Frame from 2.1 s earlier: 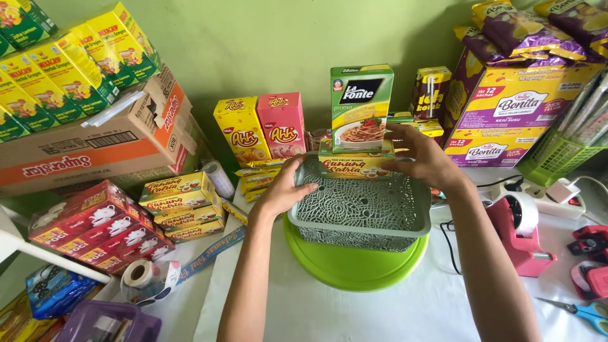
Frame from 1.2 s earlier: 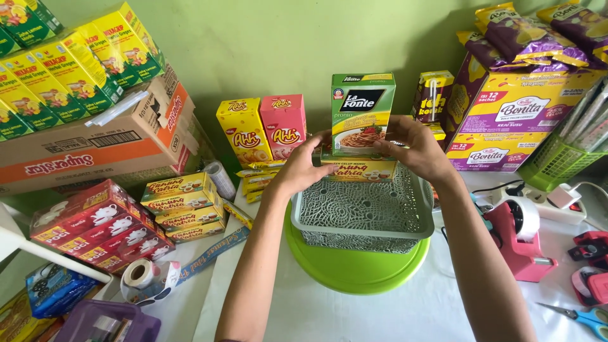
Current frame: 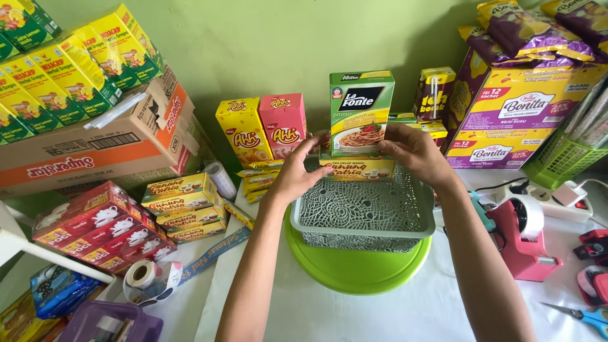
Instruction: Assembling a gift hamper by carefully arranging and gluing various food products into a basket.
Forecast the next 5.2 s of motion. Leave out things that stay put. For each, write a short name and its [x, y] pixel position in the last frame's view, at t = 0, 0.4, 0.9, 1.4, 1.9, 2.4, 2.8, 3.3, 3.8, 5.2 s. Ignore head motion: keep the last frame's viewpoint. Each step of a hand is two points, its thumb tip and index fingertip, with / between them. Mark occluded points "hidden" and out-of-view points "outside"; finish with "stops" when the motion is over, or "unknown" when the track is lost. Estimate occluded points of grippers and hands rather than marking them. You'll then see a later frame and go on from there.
green La Fonte pasta box: [360, 113] [359, 115] [358, 114] [243, 119] [255, 132] [371, 66] [369, 96] [365, 99] stops
left hand: [334, 170]/[327, 132] [333, 172]/[327, 134] [349, 136]/[329, 101] [235, 141]/[210, 109] [249, 151]/[228, 130] [358, 79]/[344, 48] [356, 102]/[348, 83] [348, 109]/[341, 98] [332, 97]/[328, 83] [542, 284]/[524, 229]
right hand: [375, 147]/[372, 131] [375, 150]/[371, 134] [373, 151]/[371, 132] [364, 146]/[363, 112] [364, 129]/[370, 96] [381, 83]/[389, 61] [374, 107]/[382, 91] [367, 114]/[380, 97] [404, 110]/[424, 82] [533, 243]/[532, 264]

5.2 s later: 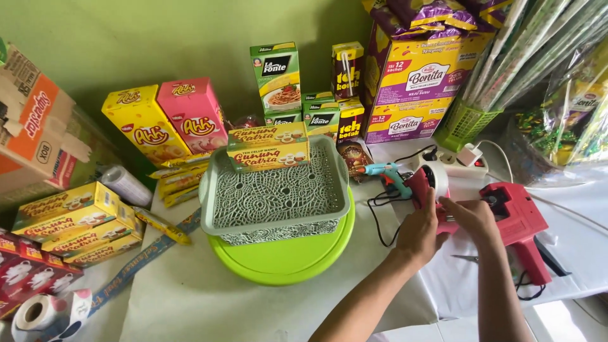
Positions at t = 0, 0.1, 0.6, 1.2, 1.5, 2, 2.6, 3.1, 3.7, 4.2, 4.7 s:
strip of clear tape: hidden hidden hidden hidden hidden hidden [457, 227] [422, 200] [273, 167] [265, 173] [272, 166]
left hand: [447, 234]/[431, 188] [442, 230]/[430, 192] [440, 227]/[431, 197] [442, 229]/[443, 202] [441, 227]/[445, 204] [442, 227]/[446, 204] [443, 227]/[445, 198] [430, 215]/[426, 187] [268, 174]/[271, 166] [264, 181]/[268, 173] [236, 155]/[242, 126]
right hand: [441, 199]/[442, 218] [438, 201]/[445, 217] [440, 200]/[446, 211] [455, 215]/[450, 228] [454, 218]/[447, 228] [453, 226]/[448, 238] [452, 234]/[455, 244] [425, 223]/[414, 199] [276, 194]/[275, 168] [270, 179]/[269, 176] [273, 166]/[277, 166]

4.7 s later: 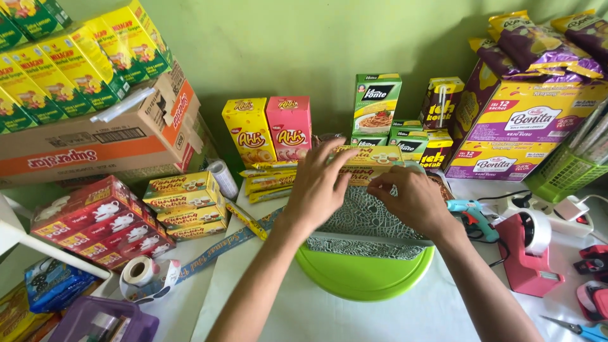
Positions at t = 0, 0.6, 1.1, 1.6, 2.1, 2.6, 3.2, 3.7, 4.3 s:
left hand: [343, 173]/[356, 149] [353, 174]/[372, 159] [352, 178]/[373, 161] [350, 178]/[372, 160] [347, 179]/[372, 161] [350, 181]/[372, 163] [354, 183]/[373, 163] stops
right hand: [371, 188]/[373, 189] [379, 194]/[380, 186] [369, 189]/[373, 189] [367, 188]/[381, 193] [368, 187]/[377, 189] [367, 187]/[374, 188] [369, 185]/[390, 199] [383, 202]/[362, 193] [391, 205]/[362, 193]

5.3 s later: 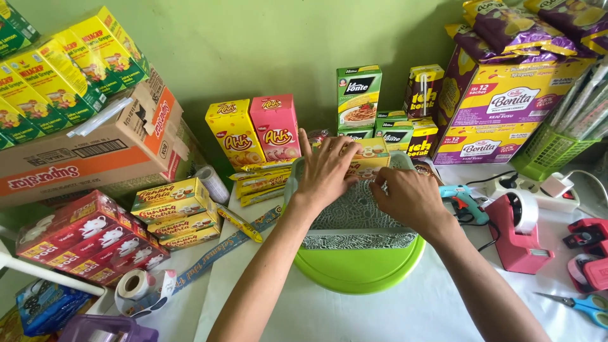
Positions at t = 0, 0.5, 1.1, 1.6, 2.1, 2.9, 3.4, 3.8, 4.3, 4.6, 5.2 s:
yellow Gunung Satria tea box: [353, 158] [366, 168] stops
left hand: [354, 178]/[358, 146] [314, 178]/[298, 142] [306, 179]/[284, 169] [301, 186]/[288, 162] [304, 186]/[295, 167] [504, 246]/[497, 218] [540, 273]/[520, 224] [533, 263]/[522, 222] [530, 266]/[524, 230] [529, 265]/[529, 234] [524, 262]/[528, 237]
right hand: [373, 183]/[381, 187] [415, 171]/[411, 160] [417, 183]/[426, 163] [421, 182]/[432, 170] [419, 190]/[425, 192] [529, 233]/[527, 246] [524, 238]/[532, 252] [532, 231]/[540, 251] [542, 257]/[537, 268] [544, 257]/[538, 273] [535, 263]/[541, 280]

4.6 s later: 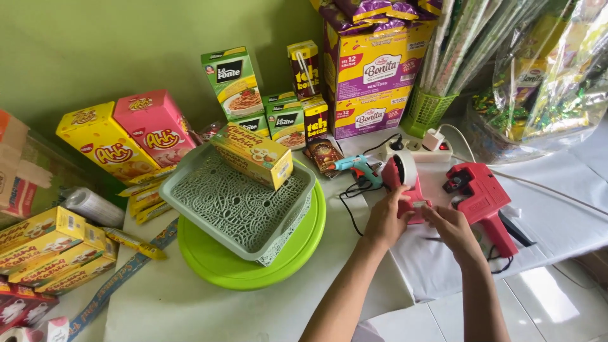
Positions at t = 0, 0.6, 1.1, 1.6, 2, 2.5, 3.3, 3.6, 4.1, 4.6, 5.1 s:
grey lace-pattern plastic basket: [239, 198] [239, 198] [239, 198] [239, 198] [239, 198] [239, 198] [239, 198] [243, 184] [247, 194] [242, 194] [242, 194]
strip of clear tape: hidden hidden hidden hidden [422, 207] [421, 222] [350, 200] [314, 175] [287, 187] stops
left hand: [414, 214]/[410, 188] [408, 213]/[408, 190] [411, 214]/[410, 191] [410, 215]/[412, 193] [414, 214]/[411, 193] [403, 201]/[407, 186] [351, 210]/[355, 203] [288, 227]/[260, 189] [247, 234]/[242, 230] [282, 190]/[282, 188] [279, 183]/[282, 180]
right hand: [421, 205]/[420, 220] [417, 211]/[424, 225] [420, 211]/[428, 220] [420, 210]/[428, 220] [422, 212]/[430, 221] [427, 227]/[415, 225] [347, 221]/[342, 205] [320, 182]/[316, 172] [290, 193]/[290, 189] [289, 198]/[285, 189] [290, 192]/[286, 187]

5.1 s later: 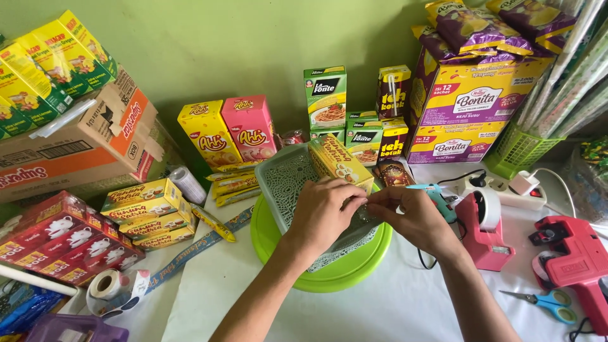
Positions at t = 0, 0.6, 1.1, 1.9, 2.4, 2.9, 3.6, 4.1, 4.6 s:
left hand: [362, 197]/[365, 196] [361, 205]/[363, 204] [352, 204]/[357, 201] [358, 202]/[356, 204] [354, 205]/[356, 203] [354, 201]/[358, 200] [353, 201]/[359, 187] [354, 204]/[355, 188] [354, 204]/[353, 187]
right hand: [368, 208]/[364, 203] [372, 207]/[375, 179] [371, 209]/[372, 173] [365, 215]/[372, 172] [366, 212]/[382, 157] [365, 213]/[378, 160] [353, 212]/[367, 183] [349, 212]/[355, 194] [350, 216]/[353, 203]

